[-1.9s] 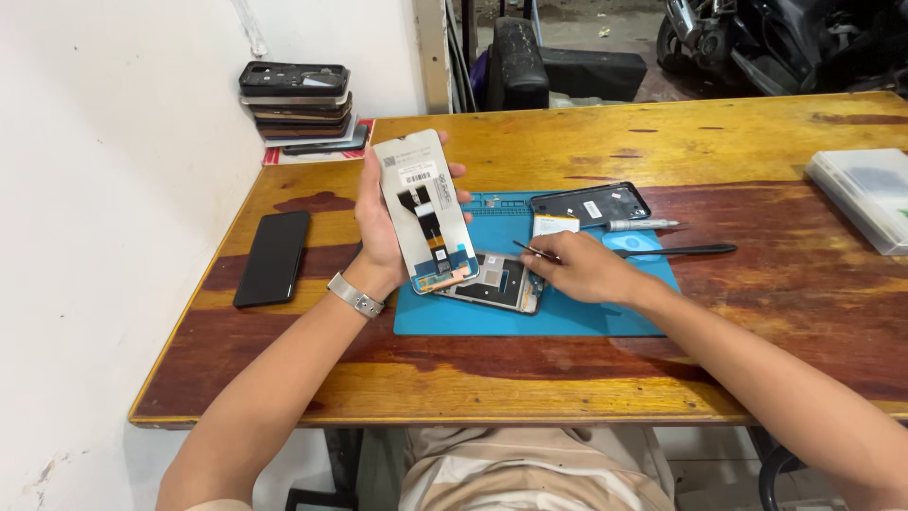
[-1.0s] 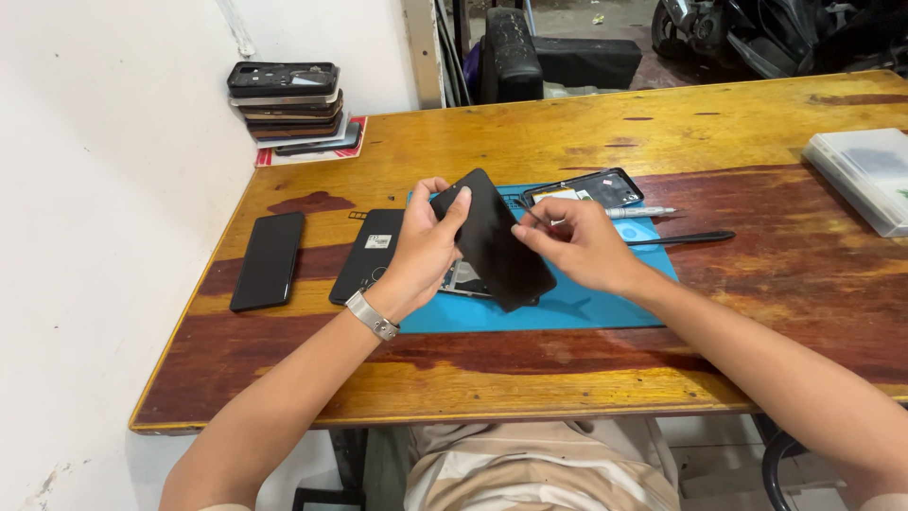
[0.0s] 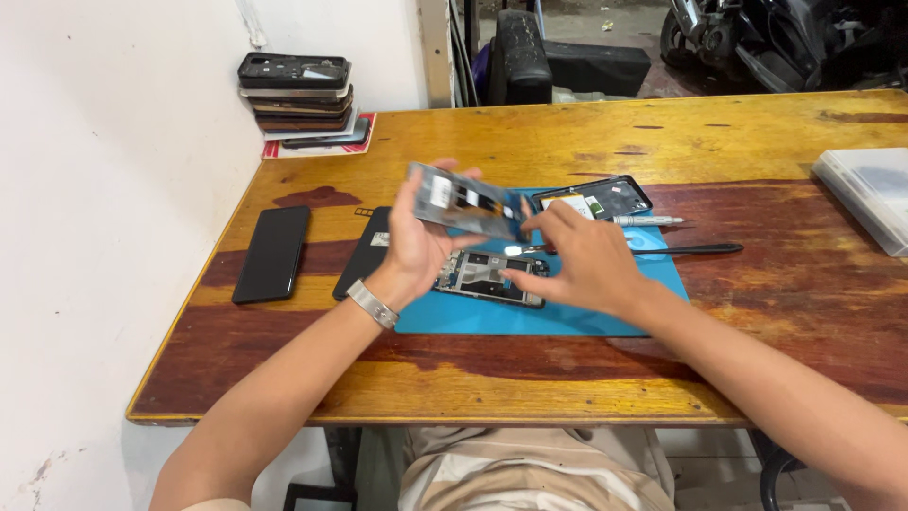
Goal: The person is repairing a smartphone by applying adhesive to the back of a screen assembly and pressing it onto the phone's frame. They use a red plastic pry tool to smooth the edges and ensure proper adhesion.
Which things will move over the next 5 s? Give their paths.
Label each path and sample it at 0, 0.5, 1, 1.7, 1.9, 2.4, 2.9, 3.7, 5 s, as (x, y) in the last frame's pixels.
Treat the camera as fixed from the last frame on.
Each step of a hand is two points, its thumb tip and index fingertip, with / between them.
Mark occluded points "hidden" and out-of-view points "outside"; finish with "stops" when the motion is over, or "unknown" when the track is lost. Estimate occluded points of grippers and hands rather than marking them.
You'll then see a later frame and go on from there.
phone screen assembly with flex cable: (468, 204) (451, 193) (512, 237) (535, 213) (516, 256) (500, 291) (502, 289) (496, 291) (485, 297)
open phone frame with exposed internals: (490, 278) (480, 263) (485, 271) (488, 244) (488, 230) (481, 232) stops
left hand: (412, 167)/(458, 162) (391, 158)/(439, 150) (466, 184)/(497, 196) (470, 268)/(472, 235) (461, 252)/(477, 224) (450, 326)/(473, 259) (456, 324)/(478, 261) (466, 324)/(475, 271) (464, 336)/(506, 271)
right hand: (509, 278)/(531, 228) (527, 282)/(537, 241) (535, 286)/(531, 223) (558, 261)/(556, 203) (547, 298)/(536, 245) (524, 327)/(511, 272) (545, 306)/(562, 300) (549, 305)/(568, 294) (532, 309)/(557, 302)

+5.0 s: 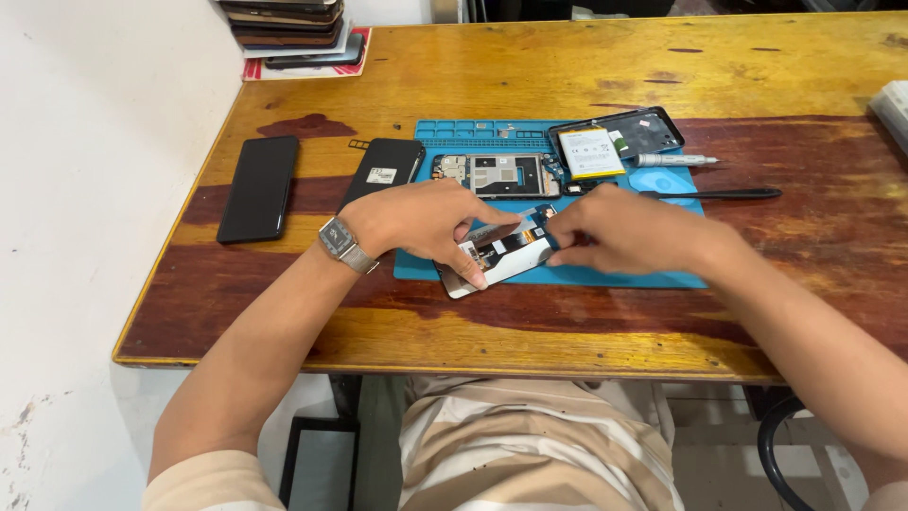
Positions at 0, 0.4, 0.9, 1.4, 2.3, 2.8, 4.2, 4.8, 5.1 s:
thin metal pry tool: hidden hidden hidden hidden (585, 254) (595, 250) (590, 255) (546, 274) (548, 262)
left hand: (475, 292)/(523, 221) (479, 285)/(521, 225) (480, 277)/(526, 223) (483, 265)/(521, 214) stops
right hand: (551, 265)/(580, 258) (539, 267)/(545, 256) (511, 283)/(528, 272) (512, 278)/(525, 273) (513, 278)/(531, 272) (517, 277)/(529, 266) (514, 277)/(527, 268) (516, 296)/(497, 276) (525, 285)/(500, 267)

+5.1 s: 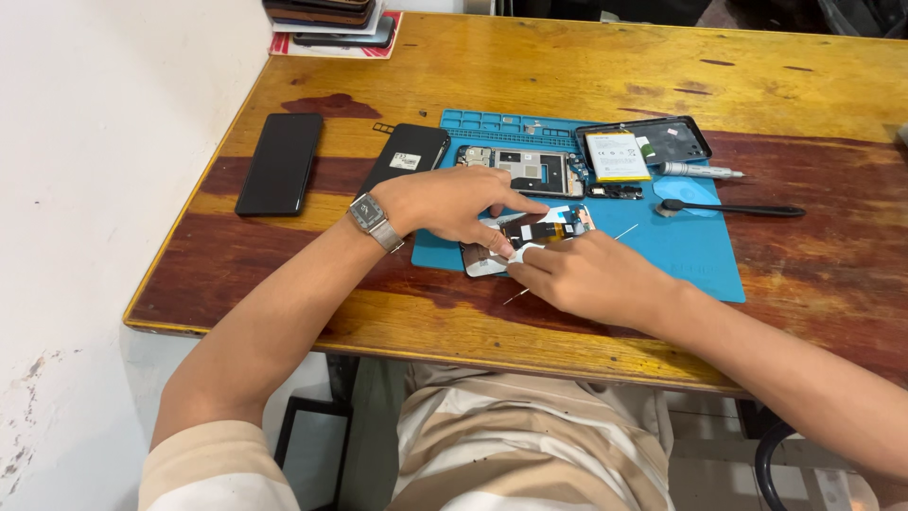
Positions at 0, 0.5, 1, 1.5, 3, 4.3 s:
thin metal pry tool: (572, 264) (570, 267) (623, 236) hidden hidden hidden
right hand: (546, 285)/(523, 265) (547, 282)/(541, 272) (558, 281)/(555, 257) (549, 275)/(530, 262) (587, 289)/(522, 254) (536, 283)/(496, 259)

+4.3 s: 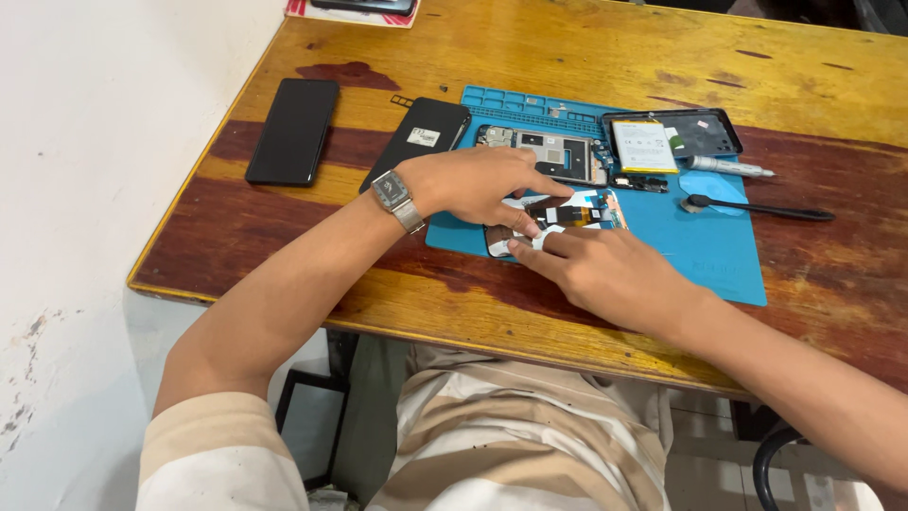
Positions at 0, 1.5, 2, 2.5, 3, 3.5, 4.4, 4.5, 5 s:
thin metal pry tool: hidden hidden (615, 261) (610, 263) (567, 266) (564, 267) (559, 267) (562, 266) (594, 237)
right hand: (558, 274)/(518, 246) (542, 278)/(502, 245) (548, 268)/(526, 248) (547, 272)/(522, 249) (533, 281)/(515, 257) (535, 279)/(520, 255) (522, 275)/(519, 253) (527, 275)/(522, 253) (563, 235)/(553, 219)

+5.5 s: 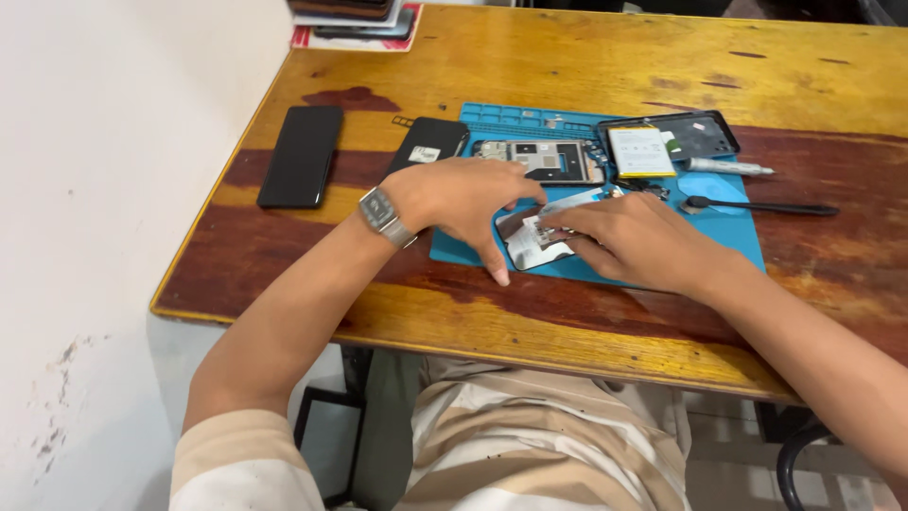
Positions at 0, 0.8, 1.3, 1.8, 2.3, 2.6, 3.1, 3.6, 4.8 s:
phone screen assembly with flex cable: (560, 230) (607, 240) (610, 190) (603, 176) (593, 190) (592, 194) (577, 215) (588, 220) (582, 224)
thin metal pry tool: (616, 227) (667, 205) (625, 179) (642, 199) (661, 220) (673, 234) (653, 232) (643, 233) (635, 242)
left hand: (496, 282)/(539, 205) (526, 283)/(546, 215) (594, 211)/(597, 106) (606, 208)/(582, 122) (592, 230)/(573, 153) (587, 223)/(567, 171) (560, 244)/(576, 199) (556, 249)/(586, 199) (536, 255)/(581, 208)
right hand: (562, 245)/(540, 222) (597, 276)/(604, 202) (599, 184)/(604, 188) (641, 158)/(642, 151) (591, 227)/(593, 207) (581, 228)/(588, 210) (564, 236)/(575, 229) (562, 253)/(571, 244) (549, 264)/(559, 257)

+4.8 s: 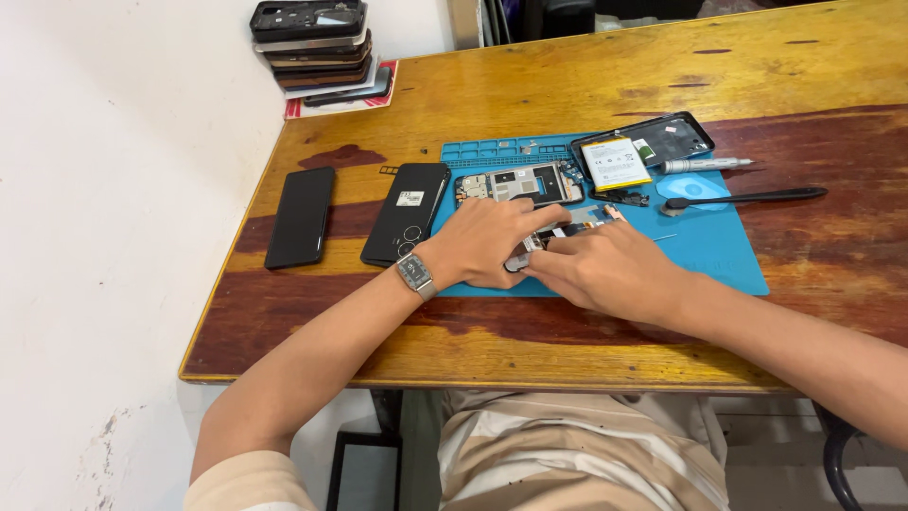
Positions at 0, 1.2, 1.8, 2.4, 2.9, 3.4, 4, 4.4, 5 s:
phone screen assembly with flex cable: (565, 236) (570, 231) (574, 229) (574, 239) (580, 224) (582, 223) stops
thin metal pry tool: (616, 247) (622, 243) (619, 250) (603, 251) (590, 252) (591, 263) (593, 268) (597, 261) (603, 257)
left hand: (529, 271)/(564, 219) (541, 265)/(562, 217) (525, 266)/(562, 210) (535, 257)/(551, 218) (533, 250)/(563, 207) (544, 253)/(562, 207) (543, 257)/(562, 204) (527, 264)/(563, 205) (536, 258)/(564, 207)
right hand: (535, 280)/(544, 272) (542, 271)/(544, 259) (542, 276)/(549, 266) (550, 259)/(545, 241) (554, 273)/(531, 255) (557, 273)/(540, 250) (561, 278)/(548, 255) (567, 273)/(556, 259) (561, 289)/(561, 260)

